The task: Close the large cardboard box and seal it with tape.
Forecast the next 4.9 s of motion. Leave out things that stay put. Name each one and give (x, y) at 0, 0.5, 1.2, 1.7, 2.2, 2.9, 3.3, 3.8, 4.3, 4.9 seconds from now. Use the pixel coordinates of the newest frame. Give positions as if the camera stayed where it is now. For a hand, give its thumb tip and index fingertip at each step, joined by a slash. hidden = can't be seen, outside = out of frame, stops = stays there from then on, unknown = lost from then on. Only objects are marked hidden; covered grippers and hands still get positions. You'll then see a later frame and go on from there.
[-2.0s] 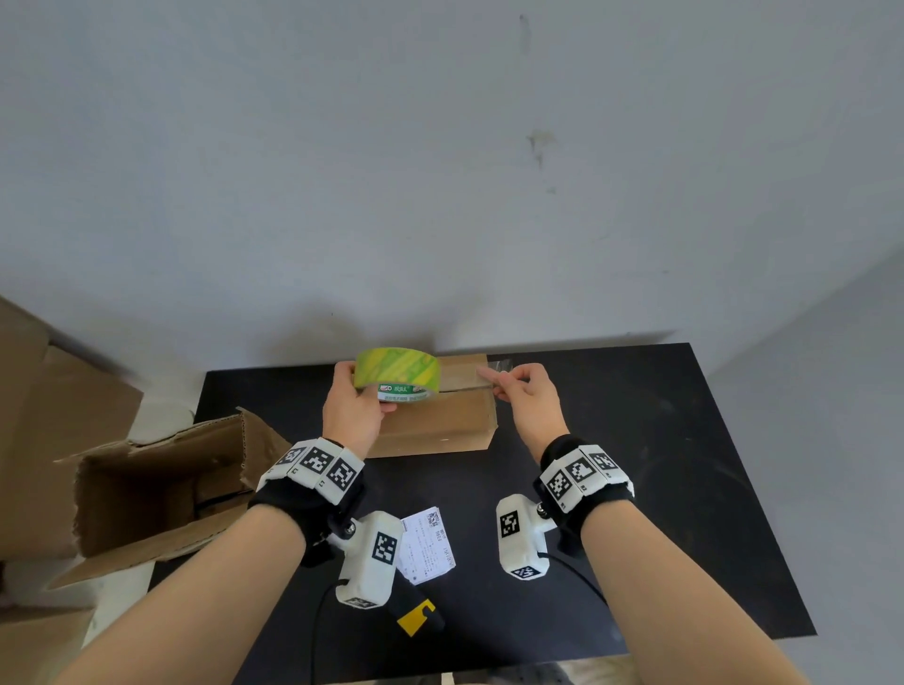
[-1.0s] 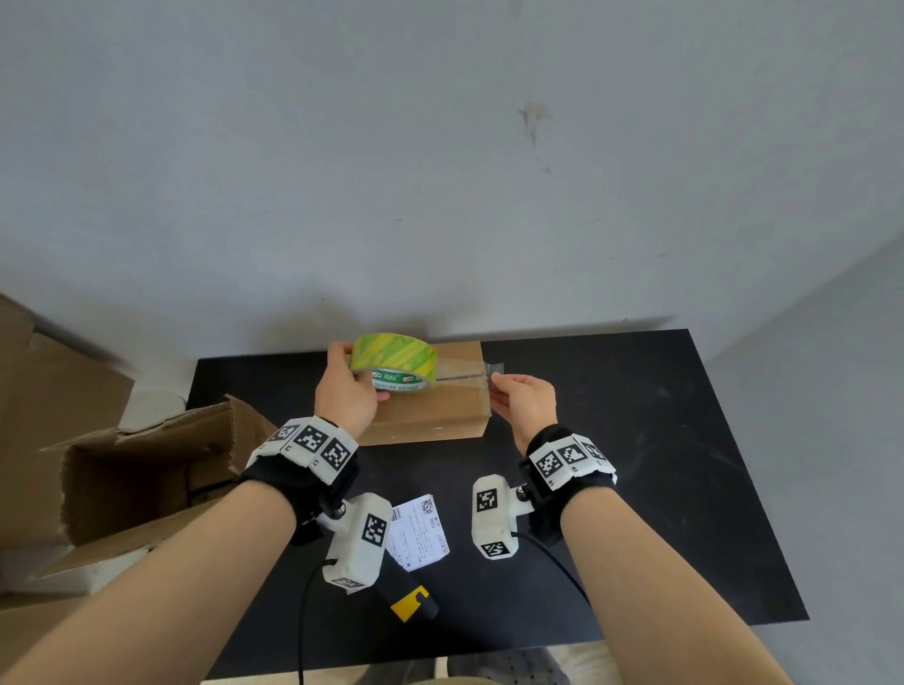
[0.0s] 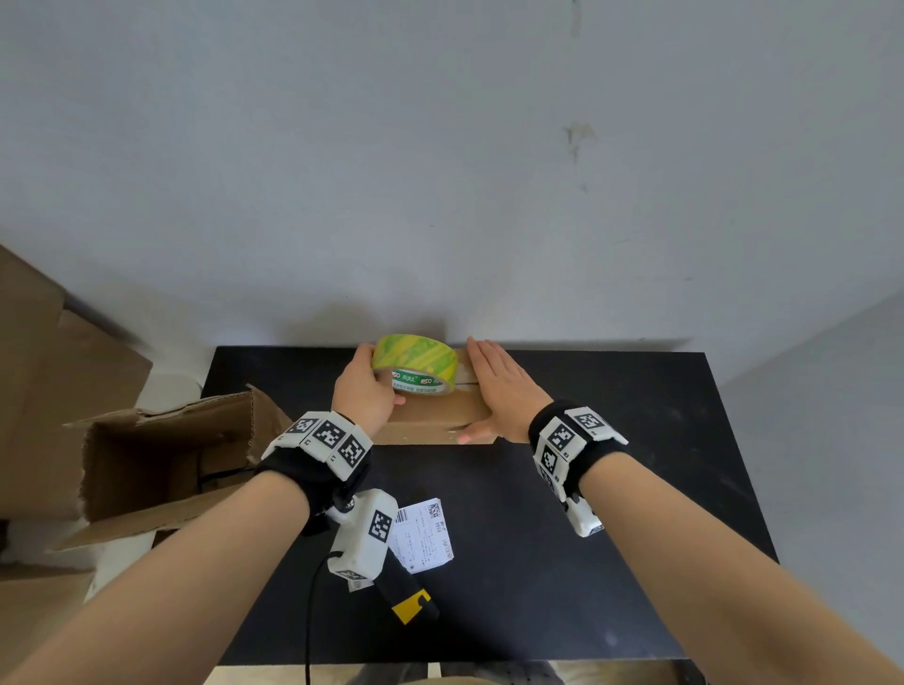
yellow-green tape roll: (415, 363) (419, 362) (431, 362) (395, 350) (381, 368) (389, 371) (389, 382) (392, 375) (391, 382) (391, 399)
closed brown cardboard box: (432, 404) (432, 404) (450, 401) (456, 395) (478, 395) (498, 398) (497, 398) (504, 398) stops
left hand: (384, 372)/(393, 358) (395, 365)/(388, 360) (395, 363)/(402, 343) (360, 349)/(370, 318) (349, 362)/(371, 331) (352, 374)/(380, 339) (358, 392)/(384, 355) (352, 379)/(381, 347) (356, 388)/(382, 355) (362, 395)/(377, 363)
right hand: (456, 437)/(472, 337) (460, 434)/(478, 338) (477, 434)/(495, 341) (487, 431)/(503, 341) (511, 430)/(528, 342) (532, 436)/(547, 346) (534, 437)/(546, 347) (448, 440)/(461, 339) (450, 429)/(451, 345) (436, 437)/(436, 376)

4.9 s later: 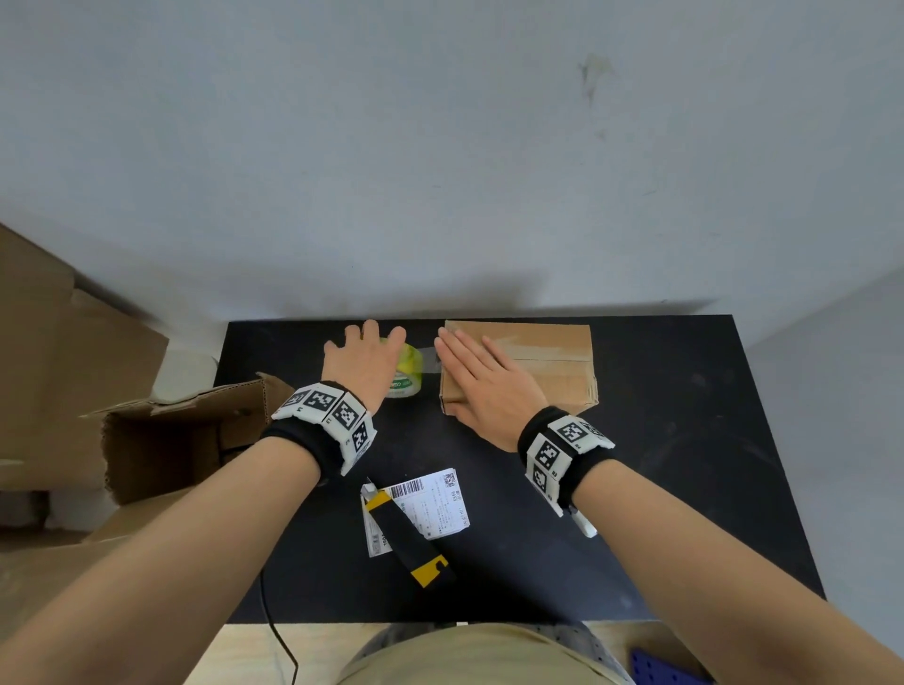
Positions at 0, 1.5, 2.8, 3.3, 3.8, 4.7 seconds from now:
yellow-green tape roll: (401, 370) (398, 428) (356, 450) (358, 458) (357, 462) (351, 498)
closed brown cardboard box: (518, 369) (501, 395) (447, 382) (401, 427) stops
black and yellow utility knife: (405, 537) (405, 537) (405, 537) (405, 537) (387, 519) (425, 496)
left hand: (372, 366)/(386, 334) (419, 428)/(410, 385) (385, 451)/(370, 427) (380, 464)/(375, 430) (376, 469)/(368, 430) (363, 454)/(363, 448)
right hand: (448, 406)/(447, 346) (444, 437)/(437, 369) (426, 437)/(401, 374) (407, 492)/(409, 457) (390, 565)/(404, 508) (435, 537)/(433, 483)

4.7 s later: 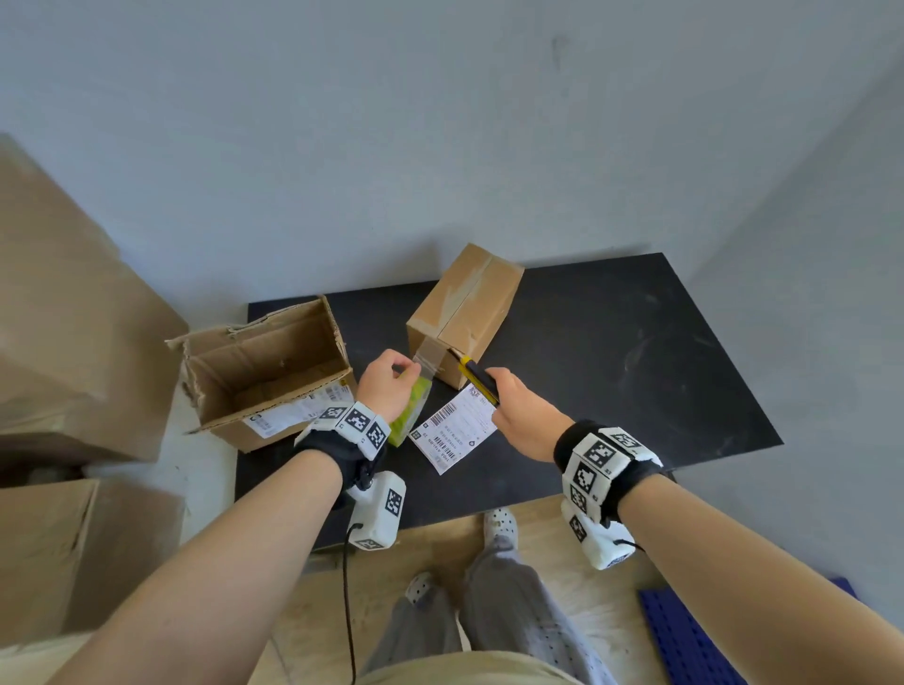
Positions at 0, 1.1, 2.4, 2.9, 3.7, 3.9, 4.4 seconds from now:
yellow-green tape roll: (410, 407) (429, 385) (404, 424) (404, 428) (432, 410) (429, 398) (436, 398)
black and yellow utility knife: (479, 380) (451, 378) (449, 425) (472, 431) stops
left hand: (417, 364)/(412, 365) (421, 362)/(415, 366) (400, 392)/(405, 385) (404, 396)/(409, 390) (432, 378)/(438, 374) (431, 367)/(435, 364) (437, 371)/(444, 364)
right hand: (494, 408)/(481, 373) (491, 418)/(465, 368) (466, 451)/(447, 403) (444, 371)/(409, 313) (498, 397)/(465, 323) (475, 354)/(469, 318) (472, 354)/(466, 331)

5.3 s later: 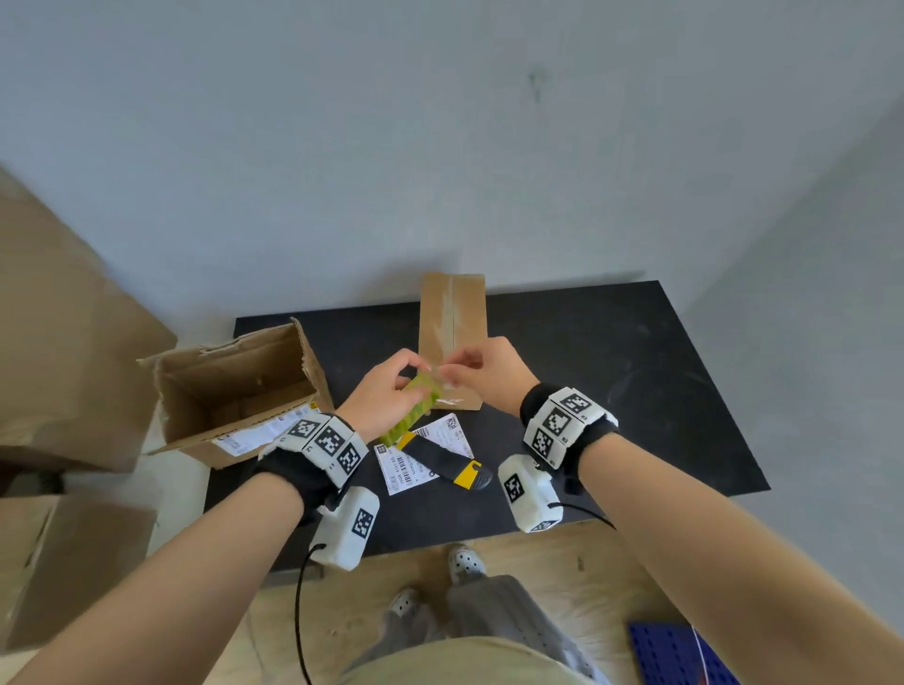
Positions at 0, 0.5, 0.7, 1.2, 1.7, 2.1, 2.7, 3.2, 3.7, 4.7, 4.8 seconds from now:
yellow-green tape roll: (412, 404) (418, 415) (407, 409) (395, 390) (395, 384) (398, 384) (402, 391) (422, 400) (416, 395) (394, 400) (395, 398)
black and yellow utility knife: (444, 460) (444, 460) (444, 460) (444, 460) (444, 460) (444, 460) (444, 460) (444, 460) (444, 460) (421, 447) (424, 447)
left hand: (434, 385)/(433, 371) (425, 396)/(412, 419) (427, 388)/(405, 413) (418, 363)/(389, 391) (420, 363)/(389, 383) (423, 365)/(395, 379) (432, 365)/(395, 390) (448, 370)/(418, 381) (416, 381)/(421, 381) (410, 388)/(408, 381) (408, 387)/(407, 378)
right hand: (440, 368)/(441, 373) (455, 374)/(463, 387) (478, 370)/(480, 385) (502, 368)/(501, 378) (498, 368)/(500, 378) (494, 366)/(499, 383) (491, 365)/(503, 388) (516, 354)/(525, 335) (459, 409)/(439, 366) (423, 433)/(432, 434) (425, 455)/(434, 433)

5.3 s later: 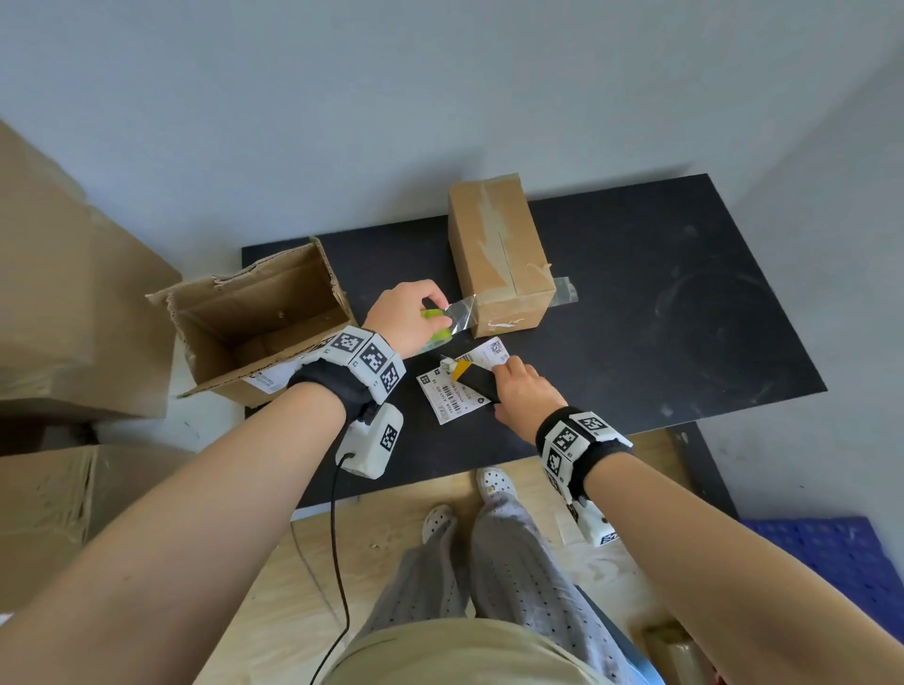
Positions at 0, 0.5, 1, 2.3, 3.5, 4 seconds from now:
yellow-green tape roll: (435, 328) (438, 327) (442, 333) (444, 335) (438, 345) (415, 370)
black and yellow utility knife: (479, 380) (506, 362) (483, 343) (493, 380) (501, 401) (501, 401)
left hand: (449, 315)/(446, 304) (450, 314)/(447, 304) (448, 302)/(448, 307) (443, 315)/(446, 317) (439, 327)/(443, 327) (432, 364)/(420, 362)
right hand: (498, 402)/(497, 375) (518, 402)/(510, 356) (489, 389)/(488, 356) (523, 410)/(510, 377) (524, 347)/(484, 297) (523, 349)/(481, 298)

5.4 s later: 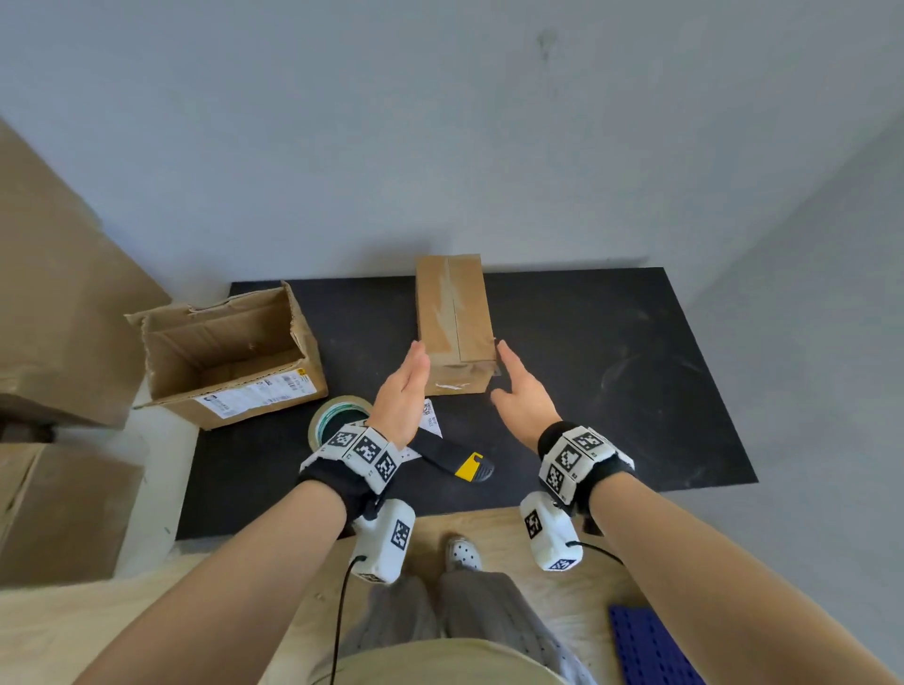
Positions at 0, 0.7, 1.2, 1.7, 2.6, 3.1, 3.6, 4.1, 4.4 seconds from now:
left hand: (423, 351)/(423, 340) (404, 365)/(406, 354) (424, 369)/(429, 327) (433, 371)/(429, 330) (440, 366)/(430, 327) (453, 366)/(429, 326) (427, 370)/(429, 332) (392, 362)/(433, 328) (412, 358)/(453, 322)
right hand: (494, 386)/(502, 340) (521, 388)/(503, 360) (502, 364)/(483, 340) (493, 371)/(484, 341) (484, 367)/(483, 341) (469, 398)/(489, 364) (493, 365)/(485, 339) (422, 364)/(497, 314) (435, 368)/(498, 327)

